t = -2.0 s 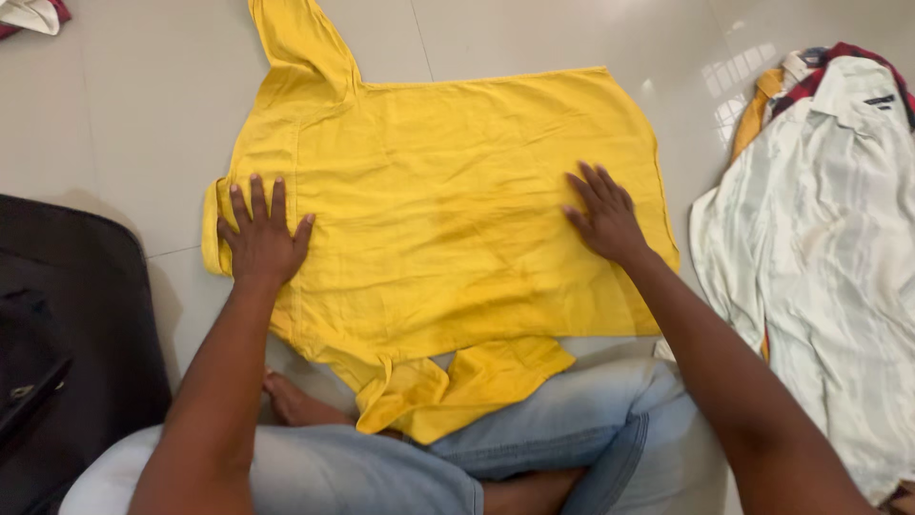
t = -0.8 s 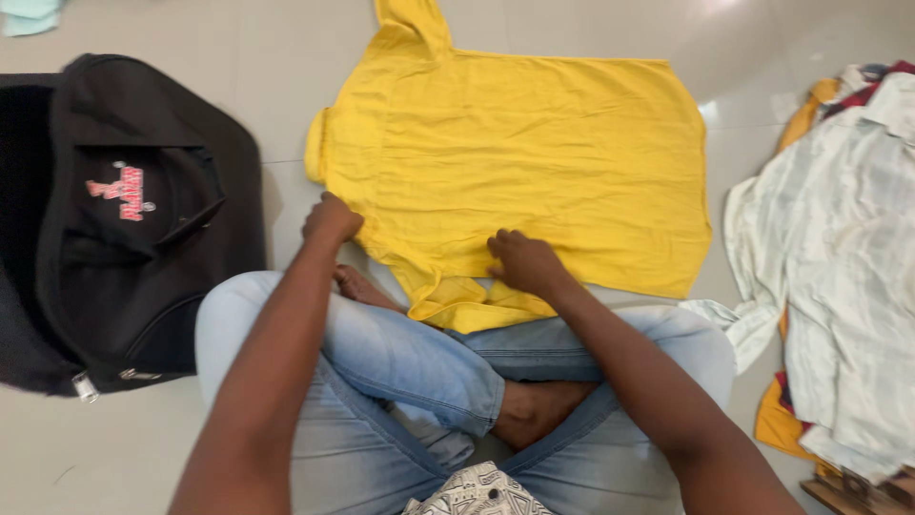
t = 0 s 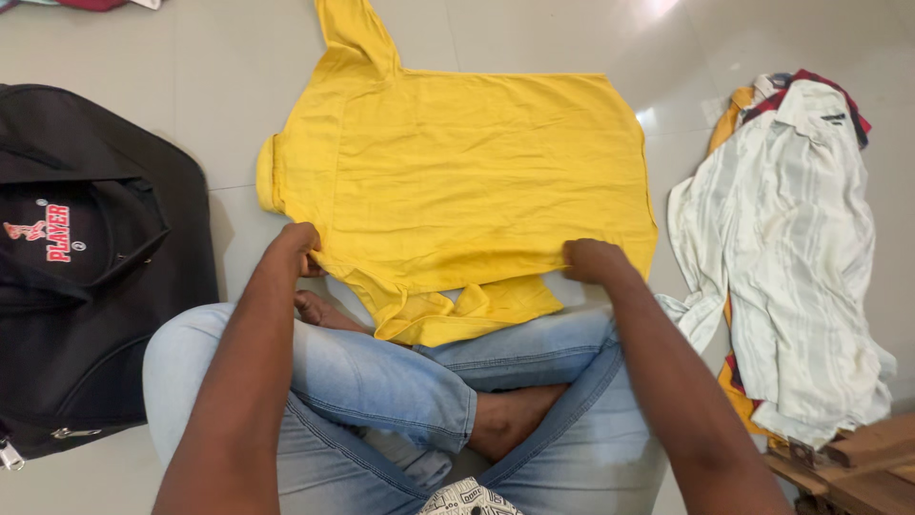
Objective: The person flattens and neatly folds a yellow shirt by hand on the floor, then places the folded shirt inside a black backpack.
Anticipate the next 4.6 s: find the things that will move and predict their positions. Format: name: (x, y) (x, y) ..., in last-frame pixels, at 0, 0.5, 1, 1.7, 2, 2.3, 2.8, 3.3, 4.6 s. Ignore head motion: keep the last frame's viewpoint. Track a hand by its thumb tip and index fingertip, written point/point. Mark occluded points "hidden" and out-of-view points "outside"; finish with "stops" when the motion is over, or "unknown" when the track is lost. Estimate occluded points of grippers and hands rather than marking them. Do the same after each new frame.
left hand: (321, 240)/(320, 238) (336, 252)/(338, 244) (328, 229)/(327, 225) (319, 254)/(319, 248) (318, 242)/(303, 205) (313, 233)/(325, 227) (315, 246)/(325, 232) (317, 264)/(327, 251) (326, 206)/(318, 207)
right hand: (569, 276)/(572, 261) (615, 275)/(613, 266) (572, 216)/(584, 212) (493, 224)/(492, 197) (462, 247)/(466, 221) (451, 270)/(442, 246) (610, 257)/(607, 250) (628, 274)/(624, 265) (631, 208)/(638, 212)

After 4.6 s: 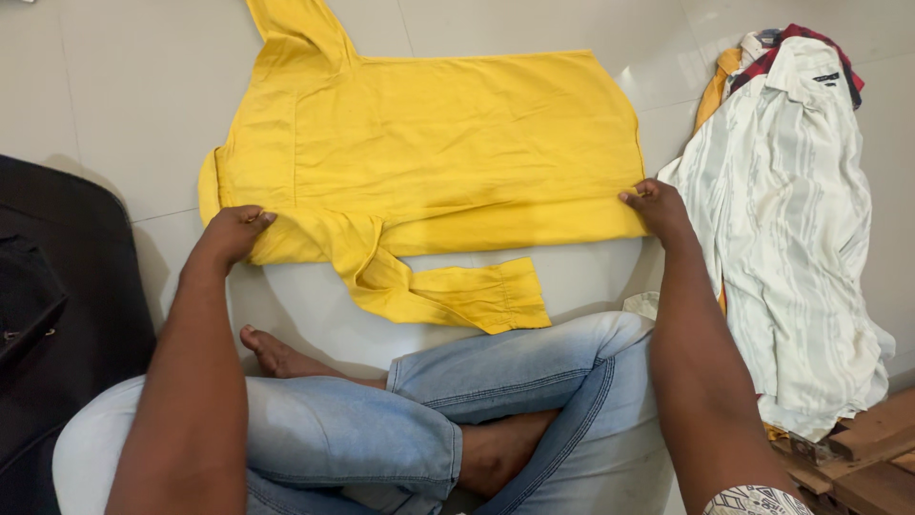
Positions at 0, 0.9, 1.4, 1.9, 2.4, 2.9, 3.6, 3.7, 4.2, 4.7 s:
left hand: (273, 218)/(265, 218) (267, 207)/(263, 222) (264, 216)/(259, 225) (266, 238)/(253, 241) (256, 231)/(248, 236) (264, 248)/(246, 247) (326, 266)/(295, 243) (324, 266)/(292, 244) (319, 259)/(285, 240) (330, 262)/(289, 258)
right hand: (622, 197)/(630, 200) (600, 144)/(585, 136) (624, 198)/(633, 186) (625, 191)/(634, 188) (620, 190)/(629, 191) (616, 191)/(630, 191) (509, 231)/(512, 186) (563, 213)/(572, 171) (590, 210)/(609, 176) (585, 213)/(596, 253)

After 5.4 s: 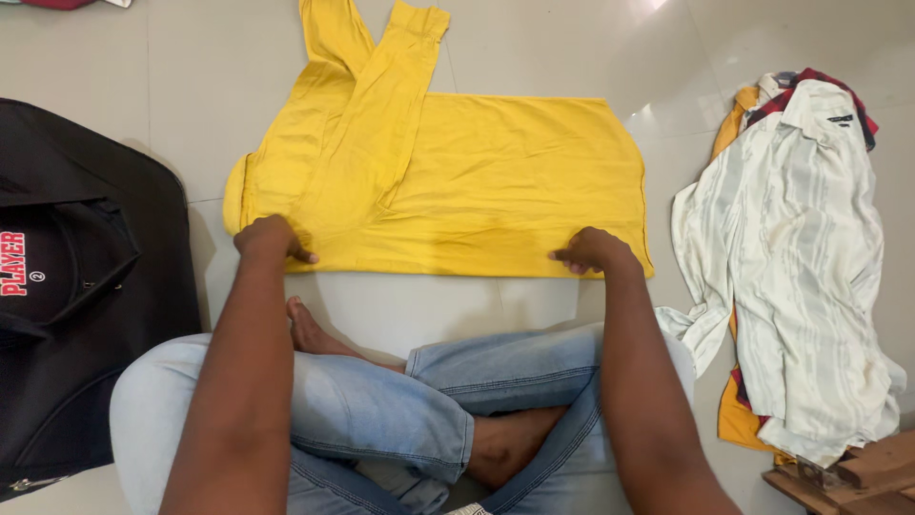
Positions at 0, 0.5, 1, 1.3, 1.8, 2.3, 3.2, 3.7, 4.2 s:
yellow long-sleeved shirt: (440, 186) (439, 194) (438, 200) (431, 201) (449, 200) (442, 200) (430, 204) (422, 213) (431, 201)
left hand: (316, 263)/(279, 242) (332, 192)/(308, 182) (412, 95)/(391, 69) (622, 230)/(639, 217) (700, 416)/(740, 387) (689, 420)/(717, 398) (397, 115)/(385, 103) (396, 94)/(380, 83) (458, 131)/(462, 115)
right hand: (554, 258)/(574, 268) (548, 232)/(570, 248) (546, 235)/(567, 246) (541, 235)/(561, 246) (541, 231)/(563, 245) (536, 237)/(558, 249) (531, 232)/(554, 244) (537, 232)/(554, 240) (561, 191)/(547, 200)

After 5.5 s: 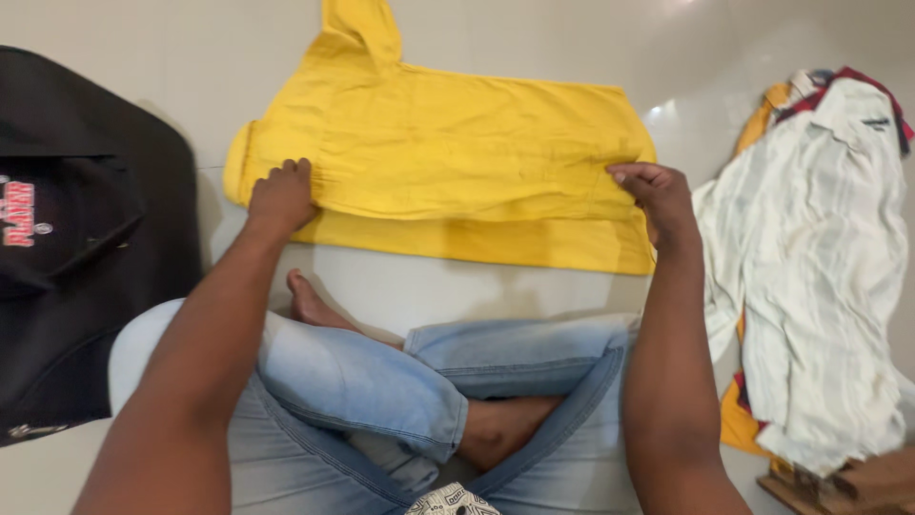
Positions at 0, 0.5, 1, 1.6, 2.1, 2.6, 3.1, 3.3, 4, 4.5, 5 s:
yellow long-sleeved shirt: (446, 169) (451, 160) (454, 149) (449, 159) (447, 154) (452, 154) (450, 158) (446, 154) (446, 152) (446, 146) (456, 163)
left hand: (311, 206)/(303, 174) (323, 203)/(328, 189) (305, 216)/(305, 213) (403, 170)/(389, 156) (406, 178)/(392, 166) (402, 169)/(383, 158) (420, 194)/(393, 162) (359, 180)/(316, 157) (330, 177)/(280, 158) (395, 171)/(362, 143) (363, 173)/(324, 145)
right hand: (617, 182)/(616, 171) (599, 211)/(612, 190) (618, 219)/(624, 200) (602, 212)/(615, 212) (596, 241)/(601, 207) (629, 214)/(639, 200) (548, 245)/(570, 214) (546, 242)/(567, 211) (547, 230)/(566, 203) (525, 240)/(541, 212) (542, 203)/(561, 185)

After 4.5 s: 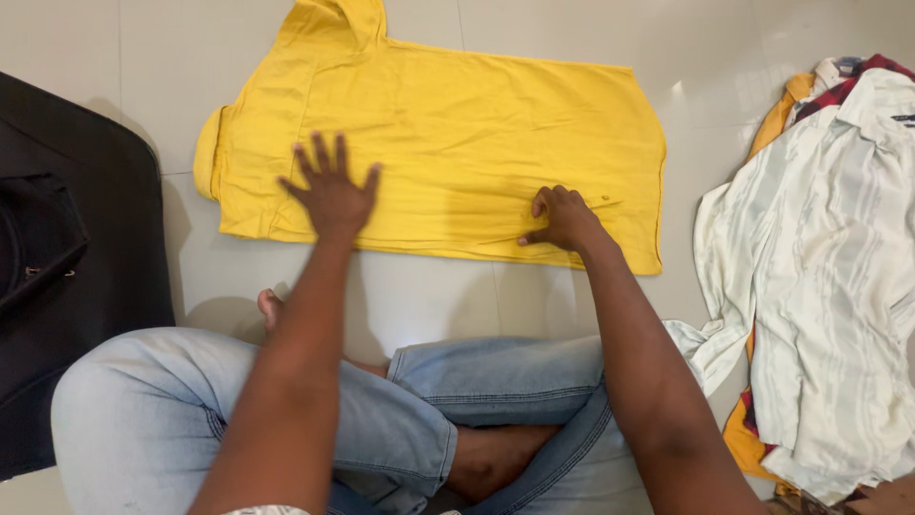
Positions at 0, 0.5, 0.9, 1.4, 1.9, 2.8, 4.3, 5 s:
yellow long-sleeved shirt: (433, 157) (444, 179) (444, 179) (444, 179) (444, 179) (444, 179) (451, 211) (459, 226)
left hand: (379, 171)/(342, 137) (342, 174)/(298, 140) (344, 172)/(300, 139) (342, 194)/(295, 162) (426, 201)/(397, 152) (360, 128)/(323, 88) (287, 154)/(278, 129) (262, 149)/(260, 150)
right hand: (522, 250)/(540, 218) (543, 210)/(564, 190) (565, 211)/(595, 171) (578, 237)/(608, 198) (477, 201)/(485, 159) (537, 167)/(550, 129) (640, 200)/(644, 193) (648, 219)/(654, 214)

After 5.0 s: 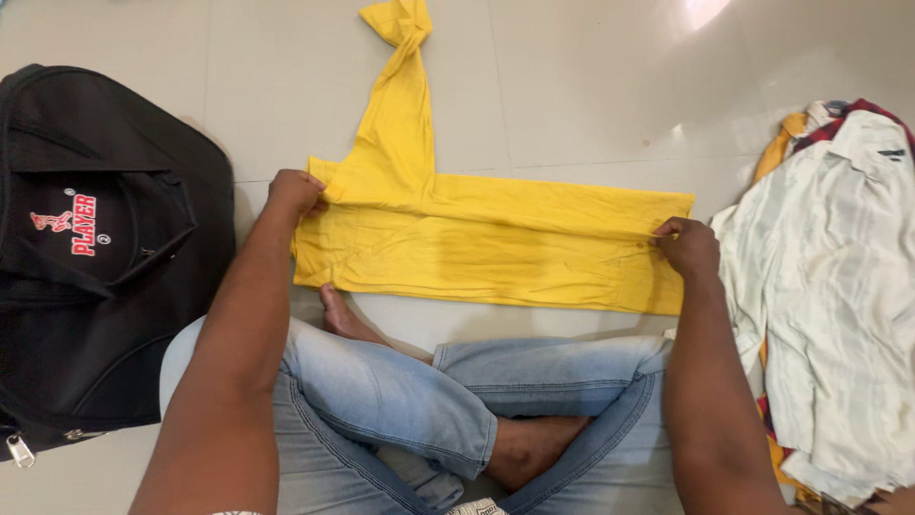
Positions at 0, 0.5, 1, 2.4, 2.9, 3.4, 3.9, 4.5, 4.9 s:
yellow long-sleeved shirt: (489, 240) (480, 238) (480, 239) (474, 225) (474, 225) (478, 226) (471, 223) (471, 226) (486, 225)
left hand: (322, 184)/(321, 186) (310, 187)/(317, 177) (308, 191)/(310, 165) (402, 211)/(377, 176) (383, 187)/(349, 151) (311, 169)/(277, 158) (300, 154)/(289, 138) (426, 88)/(416, 78) (426, 233)/(428, 209)
right hand: (652, 241)/(657, 236) (663, 248)/(667, 240) (666, 245)/(669, 240) (637, 197)/(665, 174) (546, 238)/(564, 215) (500, 249)/(509, 217) (502, 248)/(512, 216) (499, 240)/(505, 214) (540, 199)/(540, 187)

